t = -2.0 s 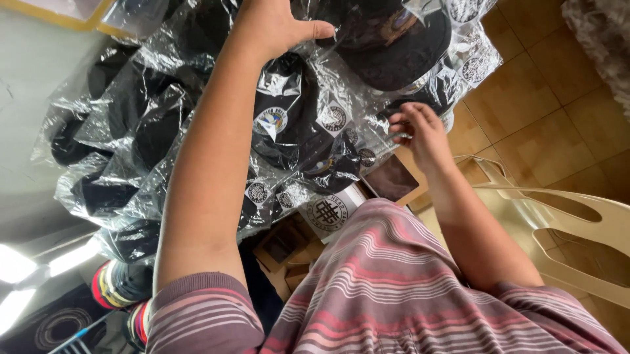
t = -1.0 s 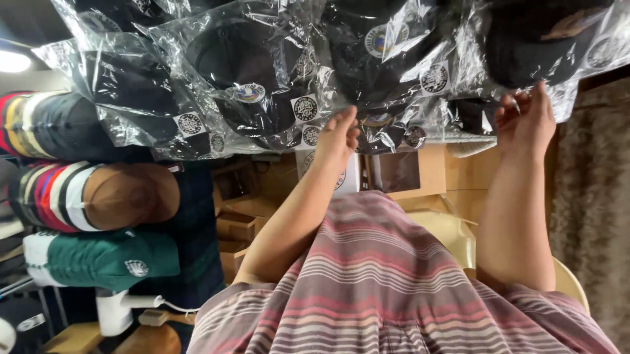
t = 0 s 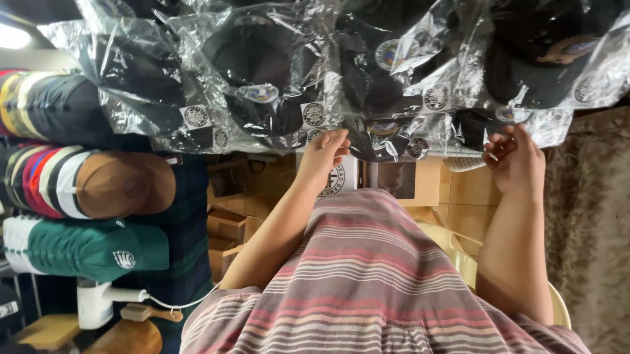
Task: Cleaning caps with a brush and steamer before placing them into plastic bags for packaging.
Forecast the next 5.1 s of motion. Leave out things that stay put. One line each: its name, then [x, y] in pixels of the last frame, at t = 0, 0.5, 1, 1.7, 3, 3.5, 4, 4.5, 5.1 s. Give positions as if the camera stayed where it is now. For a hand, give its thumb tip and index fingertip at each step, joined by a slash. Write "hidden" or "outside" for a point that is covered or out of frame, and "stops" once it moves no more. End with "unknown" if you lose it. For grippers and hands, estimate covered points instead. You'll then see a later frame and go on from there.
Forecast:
round wooden hat block: [126, 339] [126, 339] [126, 339] [126, 339] [126, 339] [7, 311] [11, 326] [32, 333] [26, 336]
left hand: [343, 134]/[347, 134] [287, 135]/[278, 140] [199, 236]/[203, 221] outside outside outside outside outside outside
right hand: [523, 126]/[510, 130] [369, 175]/[365, 170] [320, 188]/[313, 184] [60, 253]/[60, 251] outside outside outside outside outside

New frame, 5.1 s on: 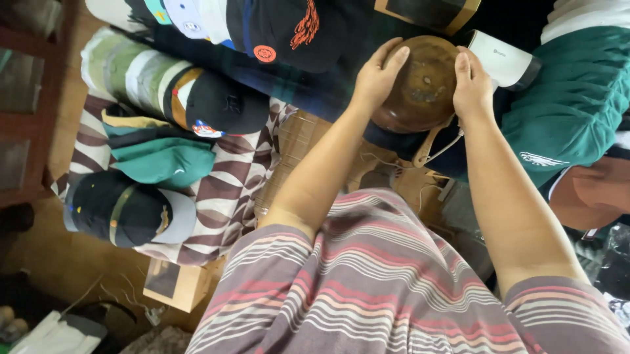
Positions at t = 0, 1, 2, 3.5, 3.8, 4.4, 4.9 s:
round wooden hat block: [418, 84] [441, 87] [405, 57] hidden hidden hidden hidden
black cap with orange embroidery: [293, 31] [293, 31] [220, 3] [493, 82] [505, 79] [450, 114] [456, 124]
left hand: [404, 53]/[400, 41] [432, 97]/[438, 73] [256, 50]/[238, 35] [437, 96]/[452, 88] [400, 48]/[408, 50] [420, 63]/[423, 62] [482, 78]/[479, 78]
right hand: [462, 56]/[460, 49] [452, 103]/[461, 73] [324, 7]/[317, 14] [525, 109]/[514, 92] [537, 127]/[536, 110] [449, 181]/[443, 174] [403, 190]/[396, 189]

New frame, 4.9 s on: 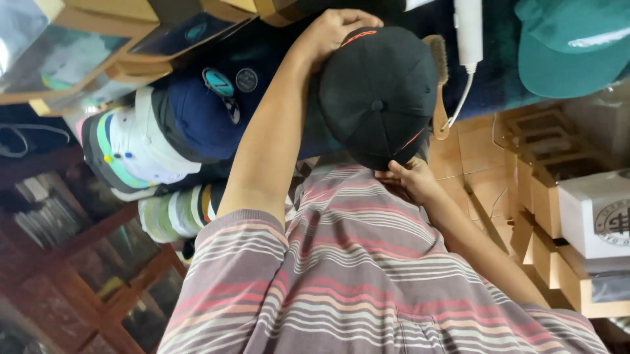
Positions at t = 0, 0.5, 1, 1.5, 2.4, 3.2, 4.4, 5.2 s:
black cap with orange embroidery: [379, 96] [375, 93] [391, 88] [397, 82] [399, 88] [400, 92] [419, 136] [409, 140]
wooden-handled brush: [438, 84] [438, 84] [440, 75] [387, 142] [438, 34] [400, 86] [421, 151] [389, 133]
left hand: [377, 25]/[378, 21] [314, 57]/[311, 39] [365, 80]/[325, 61] [320, 89]/[331, 68] [331, 82]/[330, 69] [331, 90]/[331, 75] [399, 64]/[389, 55] [393, 72]/[382, 61]
right hand: [393, 162]/[388, 163] [436, 118]/[444, 104] [456, 86]/[450, 84] [441, 144]/[411, 131] [479, 49]/[467, 25] [444, 105]/[438, 85] [428, 194]/[441, 169] [408, 185]/[414, 167]

